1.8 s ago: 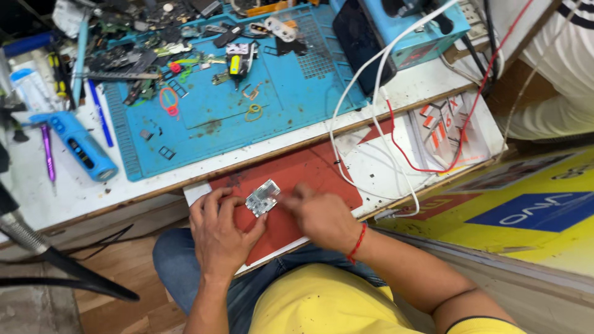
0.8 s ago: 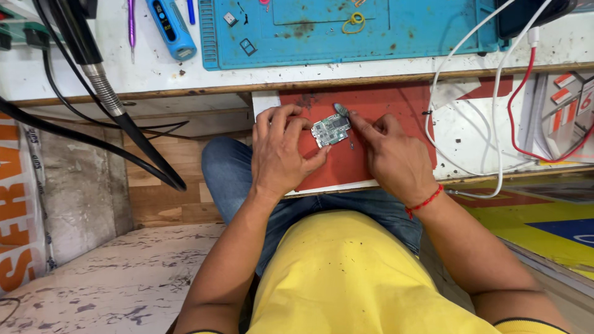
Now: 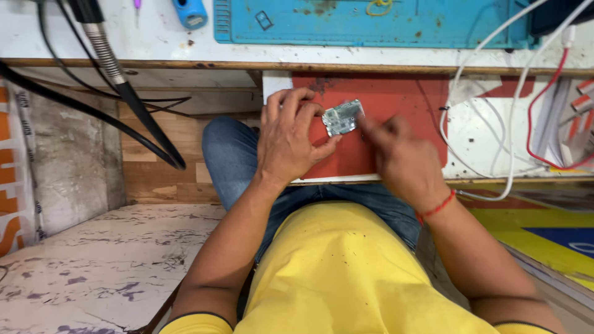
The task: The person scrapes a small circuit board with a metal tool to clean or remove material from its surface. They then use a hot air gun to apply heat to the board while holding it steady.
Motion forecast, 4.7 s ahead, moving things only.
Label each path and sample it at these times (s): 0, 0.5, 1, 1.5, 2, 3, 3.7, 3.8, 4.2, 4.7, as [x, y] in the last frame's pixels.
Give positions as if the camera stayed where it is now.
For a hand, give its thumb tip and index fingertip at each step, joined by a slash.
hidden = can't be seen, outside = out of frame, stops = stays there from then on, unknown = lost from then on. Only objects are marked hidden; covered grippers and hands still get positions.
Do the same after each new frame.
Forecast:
purple toothbrush: [376, 144] [373, 141] [367, 132] [347, 137] [352, 134] [340, 143] [348, 142] [348, 141] [364, 139] [410, 124]
small green circuit board: [343, 118] [342, 118] [335, 117] [330, 120] [330, 122] [331, 124] [336, 118] [335, 117] [338, 120] [335, 117]
right hand: [377, 140]/[361, 112] [377, 142]/[359, 116] [380, 144]/[365, 115] [368, 149]/[353, 120] [374, 149]/[351, 120] [375, 150]/[350, 120] [368, 145]/[347, 116] [369, 141]/[352, 113] [383, 148]/[360, 118] [412, 124]/[416, 97]

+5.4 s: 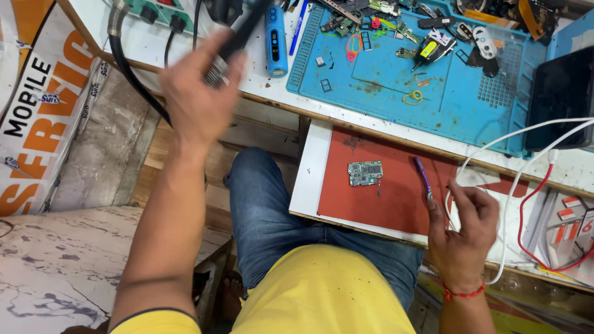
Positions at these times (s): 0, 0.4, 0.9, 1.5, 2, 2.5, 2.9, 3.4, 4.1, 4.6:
black hot air gun: [243, 32] [367, 193] [295, 205] [304, 191] [302, 184] [309, 198] [310, 197] [303, 193] stops
left hand: [240, 61]/[225, 37] [332, 230]/[316, 221] [315, 201]/[325, 195] [322, 183]/[327, 170] [321, 186]/[326, 172] [329, 194]/[329, 178] [331, 193]/[328, 177] [324, 188]/[323, 174] [333, 192]/[331, 174] [333, 193]/[332, 177]
right hand: [430, 201]/[452, 179] [388, 204]/[395, 184] [361, 235]/[387, 182] [383, 184]/[378, 158] [379, 181]/[379, 160] stops

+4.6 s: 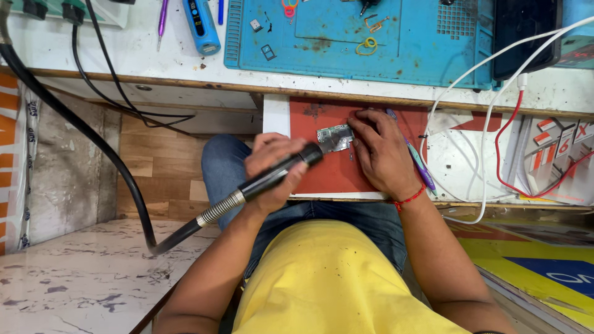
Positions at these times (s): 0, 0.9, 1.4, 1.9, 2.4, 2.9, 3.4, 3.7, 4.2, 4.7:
black hot air gun: [281, 171] [282, 173] [282, 173] [274, 179] [274, 179] [279, 182] stops
left hand: [308, 167]/[305, 151] [311, 168]/[305, 149] [306, 166]/[301, 147] [298, 166]/[292, 149] [301, 172]/[294, 155] [302, 172]/[293, 153] [302, 172]/[295, 154] [301, 175]/[292, 156] [301, 174]/[295, 159] [304, 176]/[297, 158]
right hand: [355, 141]/[351, 119] [357, 139]/[351, 117] [355, 140]/[351, 118] [354, 145]/[340, 120] stops

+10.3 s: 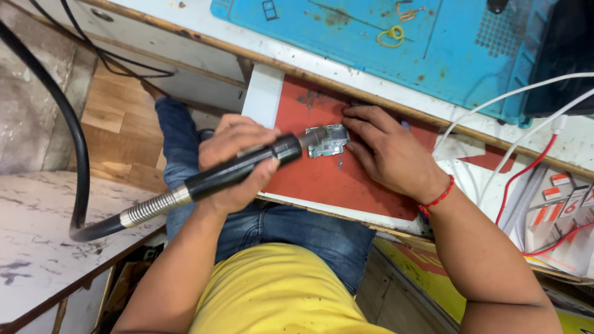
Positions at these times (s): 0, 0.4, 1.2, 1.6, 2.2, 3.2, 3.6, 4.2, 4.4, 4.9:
black hot air gun: [245, 168] [240, 167] [247, 178] [245, 176] [245, 169] [240, 168] [225, 175] [240, 178] [246, 179] [246, 169]
small green circuit board: [327, 140] [327, 142] [326, 142] [326, 142] [327, 143] [334, 144] [337, 146] [337, 146] [337, 146] [336, 139]
left hand: [282, 168]/[275, 141] [275, 166]/[272, 144] [280, 168]/[275, 144] [279, 169]/[274, 147] [281, 166]/[275, 144] [268, 165]/[267, 147] [258, 167]/[253, 145] [267, 172]/[266, 151] [273, 171]/[270, 148] [277, 165]/[272, 143]
right hand: [349, 148]/[343, 121] [348, 149]/[341, 120] [348, 149]/[341, 122] [348, 150]/[341, 122] [348, 150]/[341, 122] [351, 162]/[347, 125] [389, 252]/[388, 223] [385, 255]/[384, 221] [393, 191]/[398, 155] [355, 154]/[351, 123]

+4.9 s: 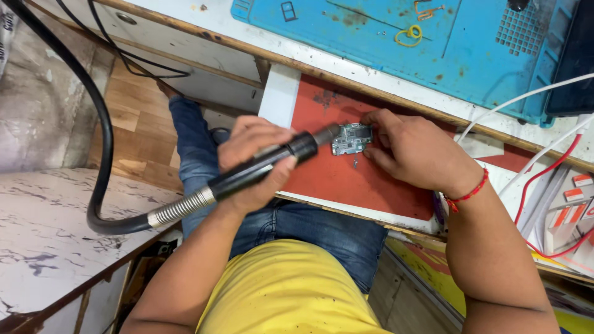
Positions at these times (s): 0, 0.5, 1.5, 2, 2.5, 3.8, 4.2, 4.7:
black hot air gun: [265, 167] [264, 170] [272, 177] [265, 170] [268, 183] [255, 173] [264, 175] [266, 180]
small green circuit board: [351, 138] [349, 142] [349, 145] [344, 138] [343, 136] [350, 142] [343, 145] [339, 143]
left hand: [295, 163]/[290, 141] [298, 171]/[293, 148] [308, 169]/[301, 144] [299, 174]/[296, 147] [299, 177]/[297, 153] [290, 171]/[285, 149] [294, 176]/[291, 152] [297, 174]/[291, 150]

